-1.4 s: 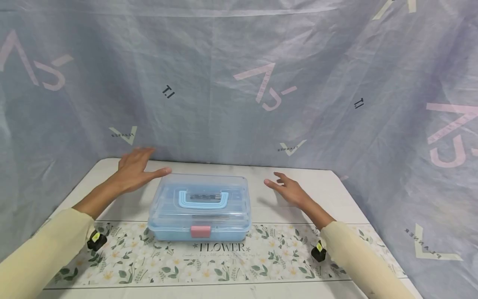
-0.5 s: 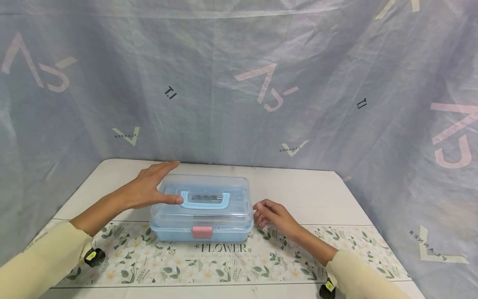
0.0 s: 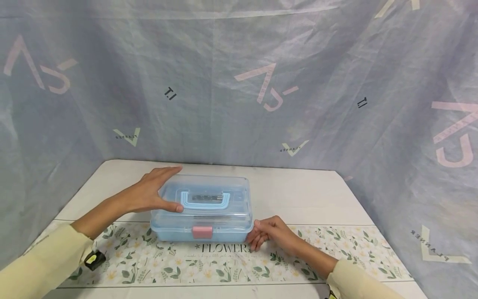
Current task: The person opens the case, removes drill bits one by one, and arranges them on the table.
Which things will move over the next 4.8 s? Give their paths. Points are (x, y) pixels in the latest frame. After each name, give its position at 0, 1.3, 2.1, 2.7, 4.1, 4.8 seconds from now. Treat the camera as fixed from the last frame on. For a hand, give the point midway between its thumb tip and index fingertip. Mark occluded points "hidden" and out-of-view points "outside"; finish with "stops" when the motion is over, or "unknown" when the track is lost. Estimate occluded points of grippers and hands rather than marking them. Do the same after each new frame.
right hand: (251, 232) (223, 237) (211, 239) (206, 235) (205, 240) (227, 252)

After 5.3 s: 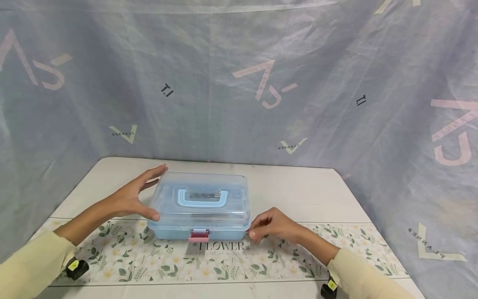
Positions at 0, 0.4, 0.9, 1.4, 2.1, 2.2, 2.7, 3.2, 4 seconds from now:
light blue plastic case with clear lid: (199, 207) (199, 207) (200, 207) (199, 206) (200, 204) (199, 204) (200, 204) (200, 201) (201, 195)
left hand: (164, 190) (161, 193) (161, 197) (161, 193) (160, 181) (160, 180) (156, 171) (157, 166) (161, 166)
right hand: (250, 234) (253, 205) (249, 202) (247, 198) (248, 194) (248, 192) (250, 188) (251, 182) (250, 171)

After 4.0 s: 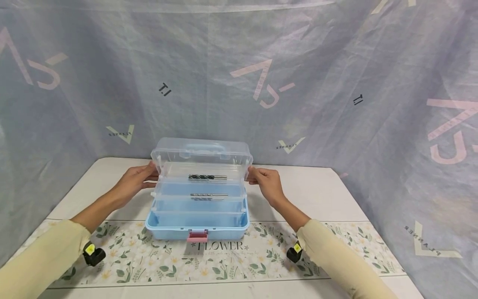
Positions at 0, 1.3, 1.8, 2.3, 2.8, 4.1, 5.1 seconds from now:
left hand: (159, 166) (161, 162) (162, 164) (165, 167) (167, 171) (164, 182) (170, 200)
right hand: (248, 171) (245, 169) (245, 170) (245, 173) (244, 176) (244, 175) (238, 149)

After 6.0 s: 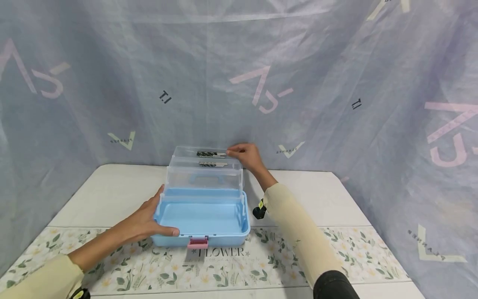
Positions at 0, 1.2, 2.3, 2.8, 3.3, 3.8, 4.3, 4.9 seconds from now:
black and silver drill bit: (212, 154) (212, 155) (215, 152) (219, 152) (224, 152) (239, 154) (259, 157) (266, 174)
right hand: (228, 152) (226, 155) (228, 153) (233, 153) (239, 154) (255, 156) (274, 160) (280, 174)

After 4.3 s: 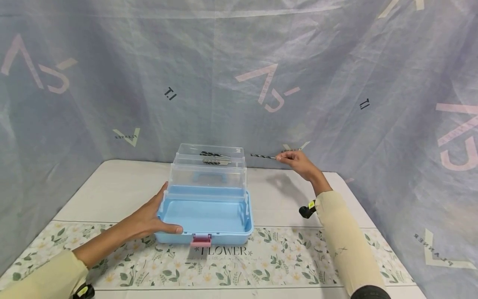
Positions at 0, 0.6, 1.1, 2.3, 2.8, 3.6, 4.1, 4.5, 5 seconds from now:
black and silver drill bit: (264, 156) (270, 173) stops
right hand: (278, 159) (284, 173) (285, 175) (283, 176) (282, 175) (267, 160) (251, 154) (238, 151) (231, 153)

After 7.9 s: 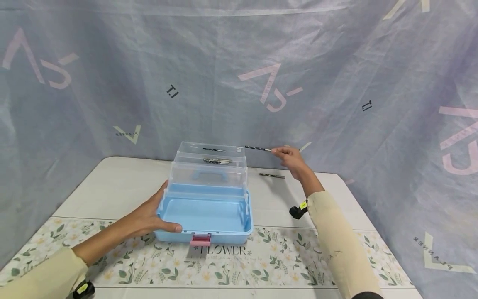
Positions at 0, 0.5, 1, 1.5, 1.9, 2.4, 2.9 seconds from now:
black and silver drill bit: (258, 149) (266, 161) (268, 171) (272, 179) stops
right hand: (273, 152) (279, 163) (282, 172) (285, 178) stops

